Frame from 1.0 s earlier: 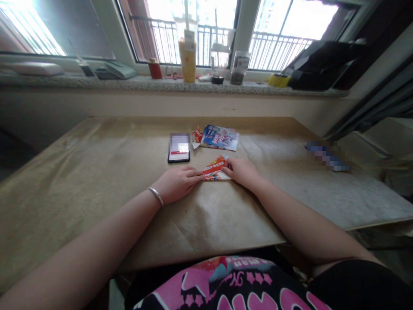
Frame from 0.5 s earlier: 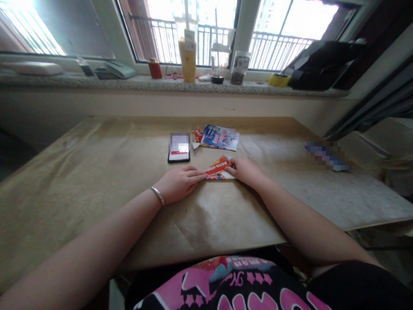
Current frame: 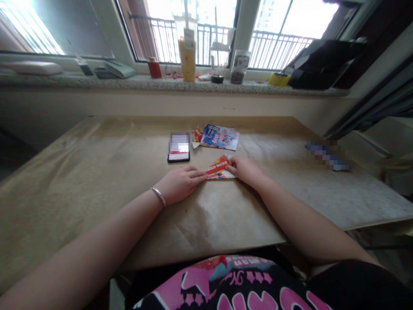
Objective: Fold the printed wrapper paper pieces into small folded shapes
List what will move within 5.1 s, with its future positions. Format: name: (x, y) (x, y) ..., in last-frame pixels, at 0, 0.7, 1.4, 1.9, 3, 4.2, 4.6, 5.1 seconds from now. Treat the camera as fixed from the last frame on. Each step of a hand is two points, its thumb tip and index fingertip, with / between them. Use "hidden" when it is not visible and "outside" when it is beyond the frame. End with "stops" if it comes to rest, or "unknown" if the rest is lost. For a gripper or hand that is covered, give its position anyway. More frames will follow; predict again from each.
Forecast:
left hand: (199, 183)/(210, 178) (199, 183)/(212, 178) (200, 182)/(212, 179) (199, 183)/(211, 179) (198, 183)/(209, 181) (195, 184)/(205, 184) (192, 183)/(201, 183) (190, 183)/(199, 185)
right hand: (227, 167)/(231, 169) (212, 173)/(215, 173) stops

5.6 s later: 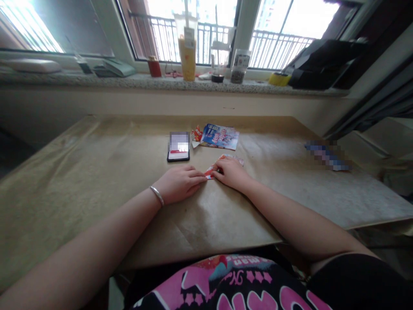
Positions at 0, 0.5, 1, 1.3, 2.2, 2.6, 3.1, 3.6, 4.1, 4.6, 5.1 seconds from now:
left hand: (200, 185)/(208, 180) (200, 183)/(210, 180) (195, 184)/(206, 182) (195, 184)/(204, 182) (189, 184)/(196, 186) (200, 187)/(209, 181) (200, 185)/(208, 181) (199, 185)/(208, 181) (199, 185)/(209, 181) (200, 184)/(209, 180) (201, 187)/(209, 179)
right hand: (212, 173)/(214, 173) (212, 172)/(214, 173) (212, 173)/(214, 173) (212, 173)/(215, 173) (213, 174)/(215, 174) (212, 173)/(215, 174) (212, 176)/(212, 175) (214, 179)/(208, 180) (215, 181)/(211, 182) (222, 177)/(219, 181) (217, 178)/(214, 180)

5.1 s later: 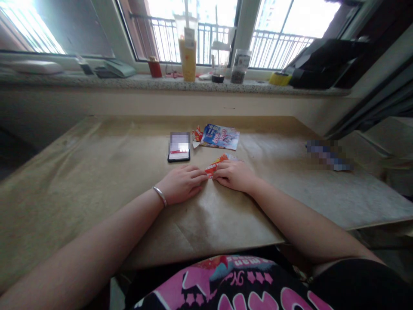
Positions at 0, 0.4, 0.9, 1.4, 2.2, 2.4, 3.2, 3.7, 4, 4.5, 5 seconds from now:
left hand: (202, 187)/(209, 179) (194, 179)/(200, 178) (199, 183)/(205, 179) (200, 183)/(209, 177) (193, 181)/(203, 178) (190, 180)/(201, 178) (188, 178)/(194, 179) (185, 179)/(188, 180) (183, 178)/(187, 181) (182, 178)/(188, 181) (186, 178)/(192, 179)
right hand: (217, 178)/(214, 180) (214, 176)/(212, 179) (213, 177)/(210, 178) (217, 177)/(214, 179) (224, 177)/(222, 180) (227, 177)/(225, 180) (233, 177)/(231, 181) (237, 178)/(234, 182) (238, 178)/(235, 182) (239, 179)/(237, 183) (233, 170)/(232, 172)

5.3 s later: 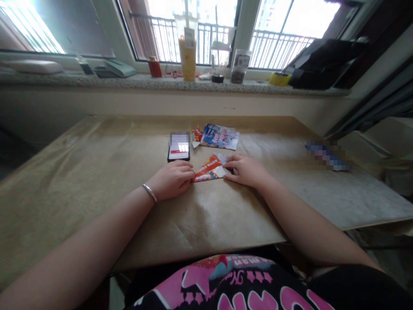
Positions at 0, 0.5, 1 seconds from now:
red and white folded printed paper: (214, 169) (208, 176) (208, 176)
left hand: (192, 179)/(194, 182) (198, 181)/(203, 178) (201, 184)/(203, 182)
right hand: (225, 176)/(223, 168) (224, 176)/(215, 177) (226, 170)/(216, 168)

